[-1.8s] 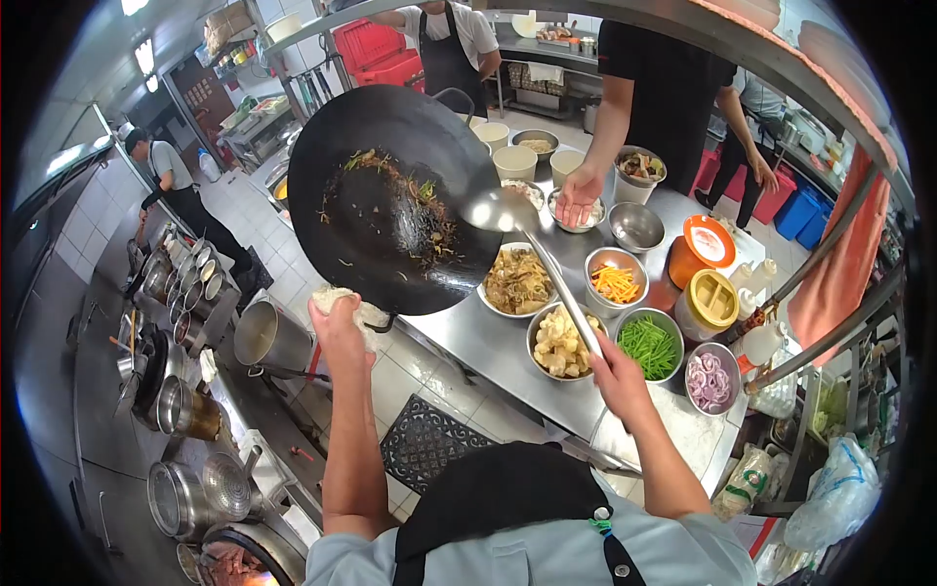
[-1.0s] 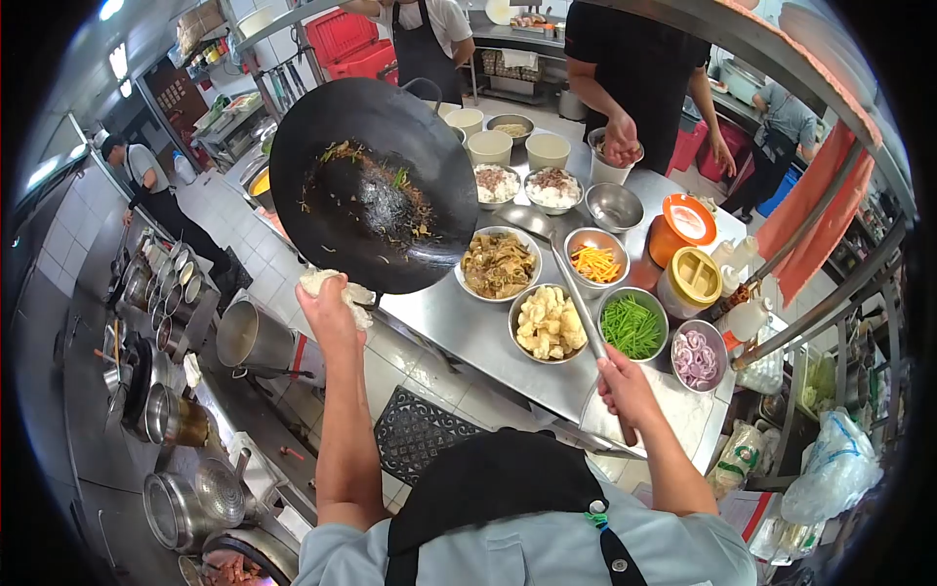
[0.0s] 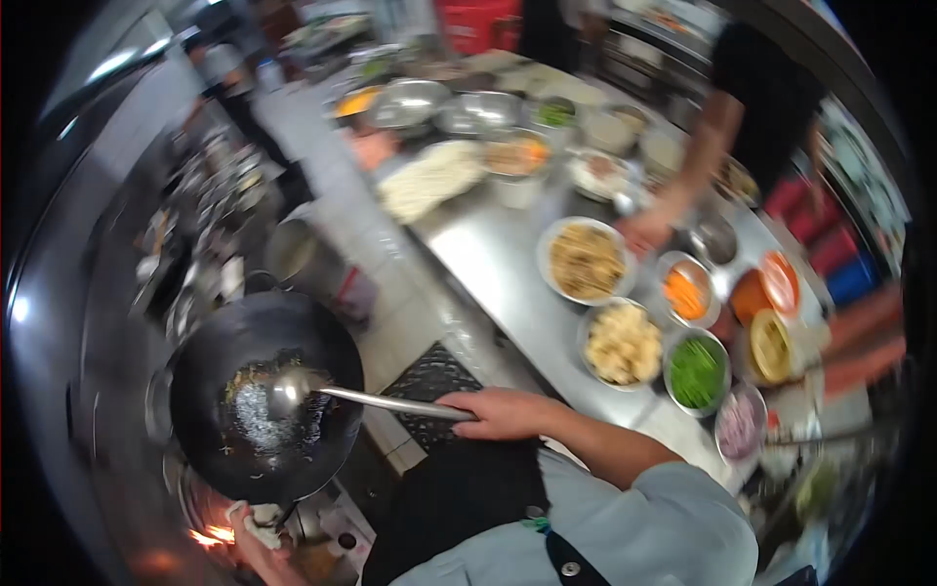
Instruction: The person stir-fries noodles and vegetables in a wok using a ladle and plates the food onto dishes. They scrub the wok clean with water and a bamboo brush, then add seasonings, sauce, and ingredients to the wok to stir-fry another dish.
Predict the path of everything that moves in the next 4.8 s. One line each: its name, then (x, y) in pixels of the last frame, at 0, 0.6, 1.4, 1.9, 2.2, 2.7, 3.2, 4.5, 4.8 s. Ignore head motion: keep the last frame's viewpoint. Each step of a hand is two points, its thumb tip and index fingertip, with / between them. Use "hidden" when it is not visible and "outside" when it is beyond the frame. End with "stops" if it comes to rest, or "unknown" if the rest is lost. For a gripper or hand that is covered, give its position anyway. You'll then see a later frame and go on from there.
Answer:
black wok: (266, 396) (245, 532) (226, 524) stops
long steel ladle: (373, 400) (225, 496) (160, 457) (148, 417) (138, 441) (186, 488) (211, 561) hidden hidden
small white cloth: (259, 523) (296, 581) (289, 542) (454, 482) (432, 484) (493, 414) (513, 424) hidden hidden
left hand: (239, 504)/(242, 503) (280, 580)/(280, 578) (278, 548)/(280, 542) (454, 500)/(449, 495) (416, 488)/(424, 493) (478, 422)/(483, 425) (498, 427)/(519, 429) (633, 585)/(638, 577) (627, 578)/(629, 570)
right hand: (457, 429)/(438, 404) (328, 453)/(327, 439) (178, 432)/(180, 429) (160, 390)/(161, 388) (149, 396)/(149, 406) (218, 429)/(211, 429) (212, 487)/(211, 495) outside outside

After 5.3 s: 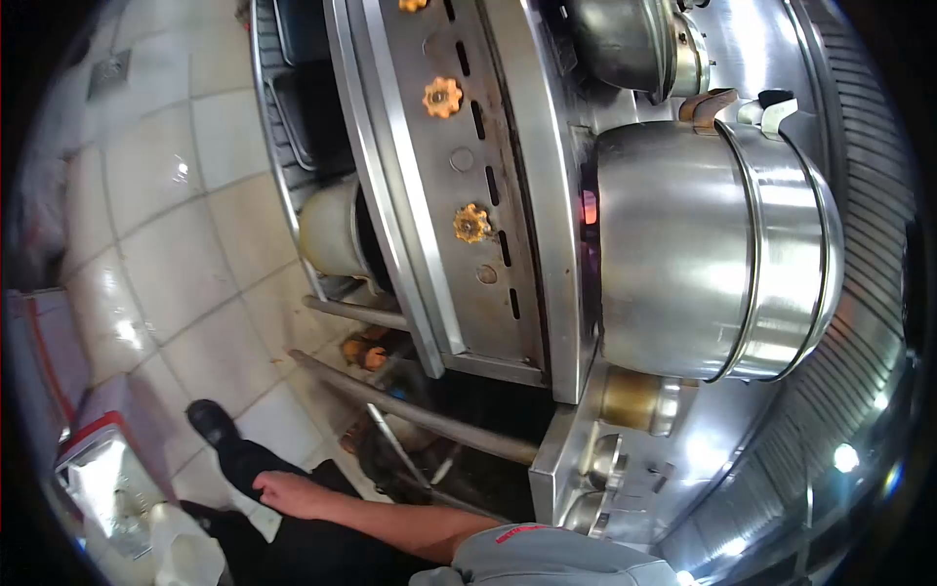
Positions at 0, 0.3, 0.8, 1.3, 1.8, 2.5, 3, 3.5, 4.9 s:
small white cloth: hidden hidden hidden (864, 280) (740, 73) (743, 95) (719, 95) (720, 86) outside
large domed steel steamer: (714, 249) (714, 249) (714, 249) (714, 249) (714, 249) (714, 249) (714, 249) (717, 239) (760, 251)
left hand: (167, 512)/(168, 511) (168, 557)/(173, 549) unknown
right hand: (266, 499)/(261, 488) (284, 535)/(274, 518) outside/(506, 578) (626, 515)/(611, 520) (751, 483)/(739, 481) (793, 492)/(779, 489) (778, 470)/(758, 467) (813, 474)/(792, 465) (777, 361)/(760, 363)

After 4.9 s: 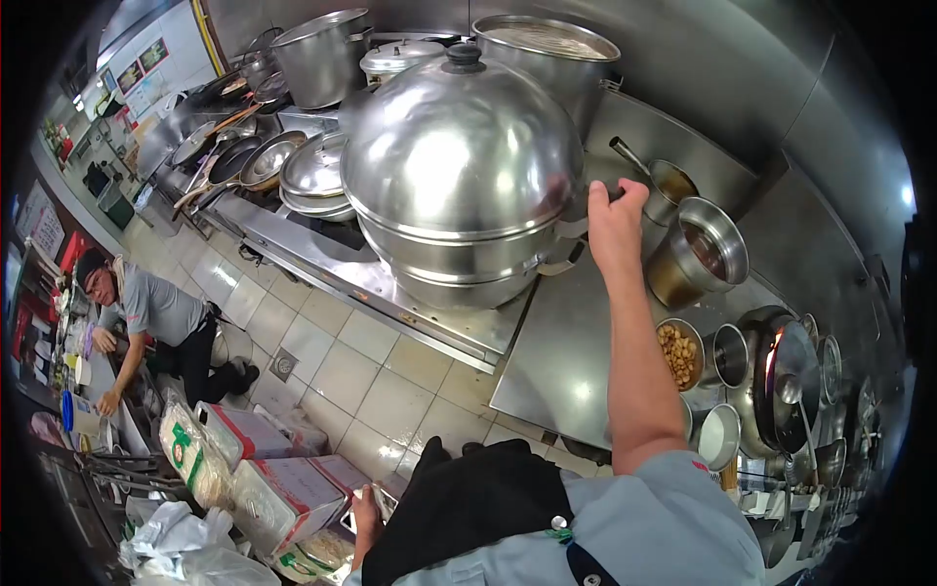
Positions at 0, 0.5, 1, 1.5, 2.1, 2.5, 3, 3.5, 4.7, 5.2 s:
long steel ladle: (807, 432) (807, 432) (807, 432) (807, 432) (807, 432) (807, 432) (807, 432) (807, 432) (839, 404) (848, 435)
small white cloth: (369, 501) (386, 521) (418, 562) outside outside outside (730, 551) (792, 514) (747, 525) (767, 463)
bamboo wok brush: hidden hidden hidden hidden (733, 477) (733, 477) (745, 476) (796, 461) (718, 457) (718, 457)
left hand: (368, 485)/(369, 487) (367, 504)/(377, 501) (397, 551)/(417, 545) outside/(537, 585) outside outside (738, 553)/(725, 550) (803, 503)/(796, 495) (752, 504)/(752, 502) (776, 447)/(772, 445)
right hand: (599, 185)/(625, 186) (593, 289)/(591, 286) (556, 363)/(570, 298) (614, 567)/(595, 556) outside/(663, 580) (731, 544)/(730, 531) (770, 506)/(763, 478) (812, 511)/(818, 485) (838, 419)/(837, 422) (851, 460)/(853, 458)

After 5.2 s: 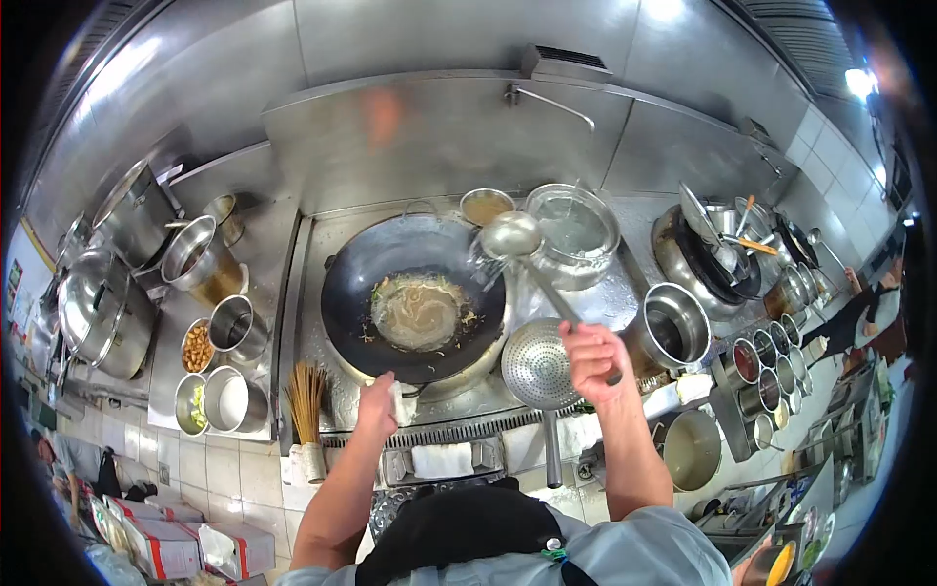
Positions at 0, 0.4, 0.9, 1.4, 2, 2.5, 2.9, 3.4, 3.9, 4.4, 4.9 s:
long steel ladle: (550, 290) (598, 258) (589, 238) (574, 290) (420, 369) (417, 362) (423, 356) (361, 346) (338, 368) (319, 386) (316, 412)
small white cloth: (398, 403) (372, 462) (332, 517) (316, 494) (278, 560) (302, 534) (459, 423) (356, 385) (336, 423) (301, 429) (297, 458)
bamboo wok brush: (307, 418) (307, 418) (307, 418) (307, 418) (307, 418) (307, 422) (466, 324) (419, 307) (392, 325) (423, 357) (418, 316)
left hand: (390, 378)/(397, 377) (344, 431)/(374, 436) (296, 503)/(327, 486) (285, 473)/(303, 467) (258, 542)/(269, 542) (313, 536)/(306, 530) (463, 442)/(461, 403) (335, 356)/(336, 351) (356, 405)/(346, 389) (272, 414)/(286, 409) (267, 449)/(278, 437)
right hand: (585, 327)/(571, 323) (587, 298)/(590, 307) (581, 264)/(584, 273) (607, 328)/(596, 326) (423, 431)/(427, 390) (310, 447)/(315, 446) (491, 422)/(484, 377) (448, 326)/(449, 307) (426, 346)/(419, 321) (453, 377)/(444, 348) (460, 334)/(448, 322)

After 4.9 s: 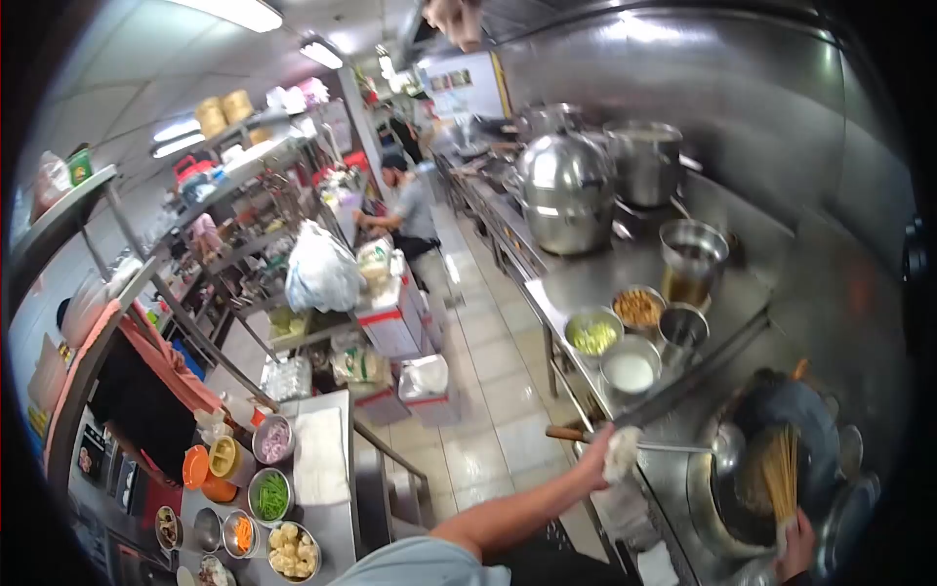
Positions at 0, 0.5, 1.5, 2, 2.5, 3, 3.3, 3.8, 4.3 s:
long steel ladle: (659, 447) (667, 451) (646, 444) (629, 454) stops
small white cloth: (621, 454) (614, 467) (602, 486) (593, 469) (585, 493) (462, 364) (539, 426) (589, 481) (646, 503)
bamboo wok brush: (783, 481) (761, 508) (762, 450) (771, 486) (777, 476) (774, 459) (770, 501) (808, 476) (764, 432)
left hand: (613, 424)/(633, 431) (623, 446)/(623, 454) (605, 460)/(618, 471) (587, 446)/(610, 461) (591, 475)/(611, 483) (441, 343)/(466, 343) (533, 387)/(552, 403) (599, 450)/(611, 464) (657, 474)/(667, 488)
right hand: (789, 520)/(790, 505) (776, 535)/(781, 527) (758, 474)/(759, 479) (775, 507)/(778, 509) (779, 498)/(787, 481) (790, 467)/(796, 459) (788, 490)/(792, 481) (805, 481)/(811, 474) (757, 461)/(768, 457)

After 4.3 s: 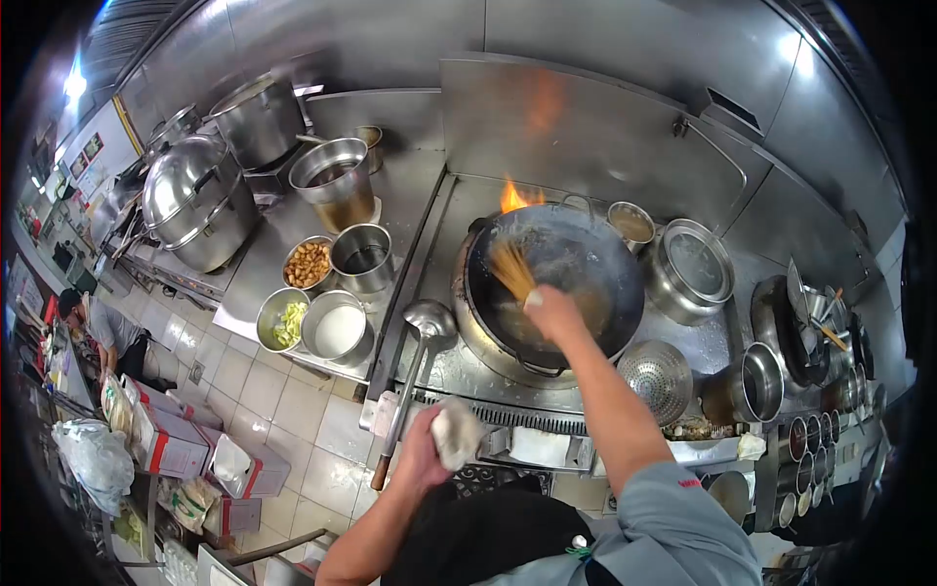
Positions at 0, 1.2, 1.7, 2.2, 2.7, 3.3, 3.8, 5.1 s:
black wok: (555, 287) (570, 299) (565, 290) (541, 289) (551, 287) stops
long steel ladle: (408, 388) (408, 388) (408, 388) (408, 388) (408, 388) (401, 404) (525, 317) (708, 297)
small white cloth: (455, 434) (527, 398) (499, 416) (469, 430) (530, 373) (387, 494) (397, 425) hidden
bamboo wok brush: (517, 277) (737, 288) (758, 314) (754, 334) (647, 311) (439, 362) (440, 379) (440, 379)
left hand: (437, 404)/(461, 406) (522, 378)/(530, 377) (500, 392)/(505, 392) (471, 406)/(484, 410) (523, 351)/(520, 348) (375, 469)/(395, 473) (412, 433)/(406, 425) (375, 504)/(381, 504)
right hand: (531, 307)/(540, 294) (749, 323)/(739, 318) (773, 370)/(773, 352) (769, 390)/(769, 371) (687, 363)/(678, 348) (433, 421)/(447, 401) (529, 402)/(521, 388) (718, 313)/(715, 310)

